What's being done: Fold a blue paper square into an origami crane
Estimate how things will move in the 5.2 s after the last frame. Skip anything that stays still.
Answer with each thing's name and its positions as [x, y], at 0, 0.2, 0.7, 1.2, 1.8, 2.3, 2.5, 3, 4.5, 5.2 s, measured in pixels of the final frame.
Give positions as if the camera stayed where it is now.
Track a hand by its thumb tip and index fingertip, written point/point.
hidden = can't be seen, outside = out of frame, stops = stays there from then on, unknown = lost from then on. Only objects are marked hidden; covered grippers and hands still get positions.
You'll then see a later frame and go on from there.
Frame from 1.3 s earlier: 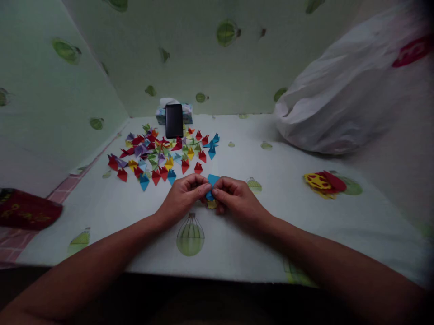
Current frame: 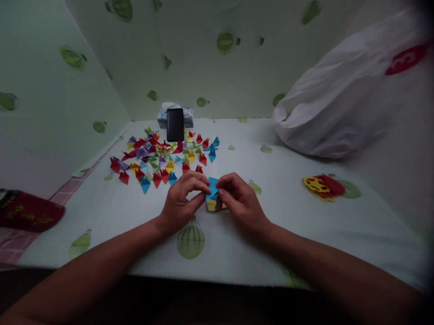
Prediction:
left hand: [206, 192]/[209, 195] [205, 191]/[209, 195] [209, 191]/[210, 191] [214, 195]/[209, 196] [214, 188]/[209, 195] [214, 188]/[211, 194] [215, 188]/[211, 194] [211, 186]/[212, 192] [216, 198]/[210, 199] [217, 197]/[210, 204]

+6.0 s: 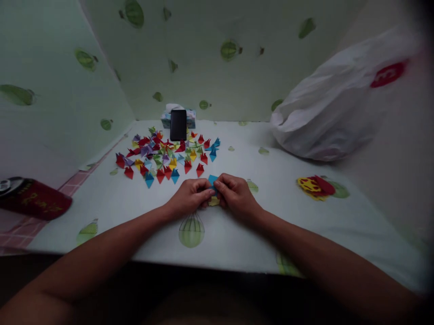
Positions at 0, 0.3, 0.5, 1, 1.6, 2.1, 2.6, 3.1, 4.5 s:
folded blue origami paper: [214, 185] [215, 186] [213, 186] [213, 186] [213, 185] [211, 188] [210, 192] [209, 192] [211, 185]
left hand: [217, 192]/[210, 198] [218, 190]/[210, 197] [217, 186]/[208, 194] [217, 187]/[209, 196] [214, 187]/[207, 195] [213, 185]/[207, 194] [211, 182]/[207, 194] [212, 183]/[208, 191] [211, 186]/[211, 187]
right hand: [213, 182]/[220, 194] [215, 175]/[222, 192] [215, 174]/[216, 184] [211, 180]/[217, 188] [214, 179]/[219, 194] [211, 187]/[219, 195] [211, 193]/[219, 201] [211, 192]/[217, 200] [213, 187]/[215, 188]

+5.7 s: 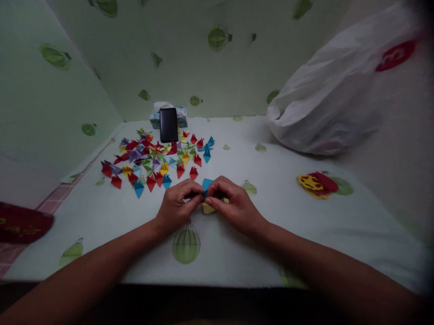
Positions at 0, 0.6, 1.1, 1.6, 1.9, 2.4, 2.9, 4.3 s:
right hand: [207, 199]/[211, 201] [209, 196]/[208, 202] [212, 197]/[212, 201] [213, 188]/[216, 192] [213, 189]/[216, 192] [211, 191]/[215, 192] [208, 195]/[208, 198] [208, 196]/[208, 200]

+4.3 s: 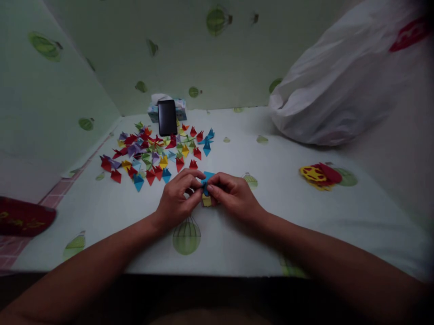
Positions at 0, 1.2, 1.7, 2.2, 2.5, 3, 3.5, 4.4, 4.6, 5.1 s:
folded blue origami paper: [205, 187] [207, 182] [207, 187] [207, 188] [209, 184] [204, 184] [203, 192] [202, 199] stops
left hand: [201, 188]/[200, 194] [199, 187]/[199, 193] [198, 195]/[200, 202] [201, 195]/[202, 203] [201, 190]/[201, 197] [198, 180]/[194, 175] [203, 187]/[198, 181] [206, 191]/[201, 188] stops
right hand: [207, 188]/[207, 192] [211, 182]/[213, 186] [210, 182]/[214, 186] [207, 186]/[213, 188] [210, 183]/[217, 185] [209, 183]/[218, 198] [205, 187]/[209, 189] [200, 193]/[210, 192] [201, 194]/[211, 193] [204, 193]/[213, 195]

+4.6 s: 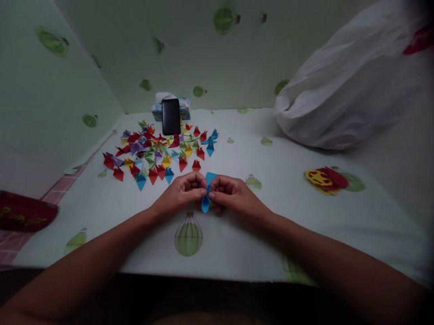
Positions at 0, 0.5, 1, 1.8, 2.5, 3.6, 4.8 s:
left hand: [210, 193]/[205, 190] [211, 189]/[206, 190] [212, 191]/[205, 192] [214, 201]/[209, 199] [213, 192]/[207, 193] [211, 189]/[208, 193] [209, 189]/[203, 190]
right hand: [205, 195]/[214, 195] [208, 194]/[217, 196] [209, 193]/[217, 199] [207, 191]/[221, 203] [212, 180]/[217, 194] [208, 192]/[213, 194] [210, 180]/[216, 195]

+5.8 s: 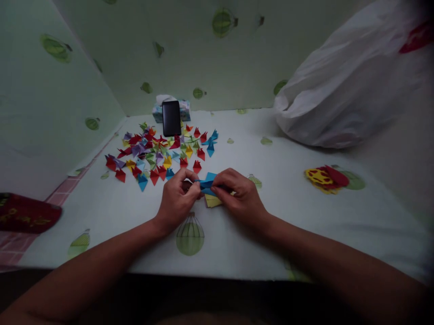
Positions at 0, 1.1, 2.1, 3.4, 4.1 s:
folded blue origami paper: [206, 186] [212, 193] [212, 199] stops
left hand: [202, 183]/[197, 184] [214, 192]/[208, 187] [218, 196]/[210, 193] [216, 191]/[211, 192] [211, 184]/[211, 192]

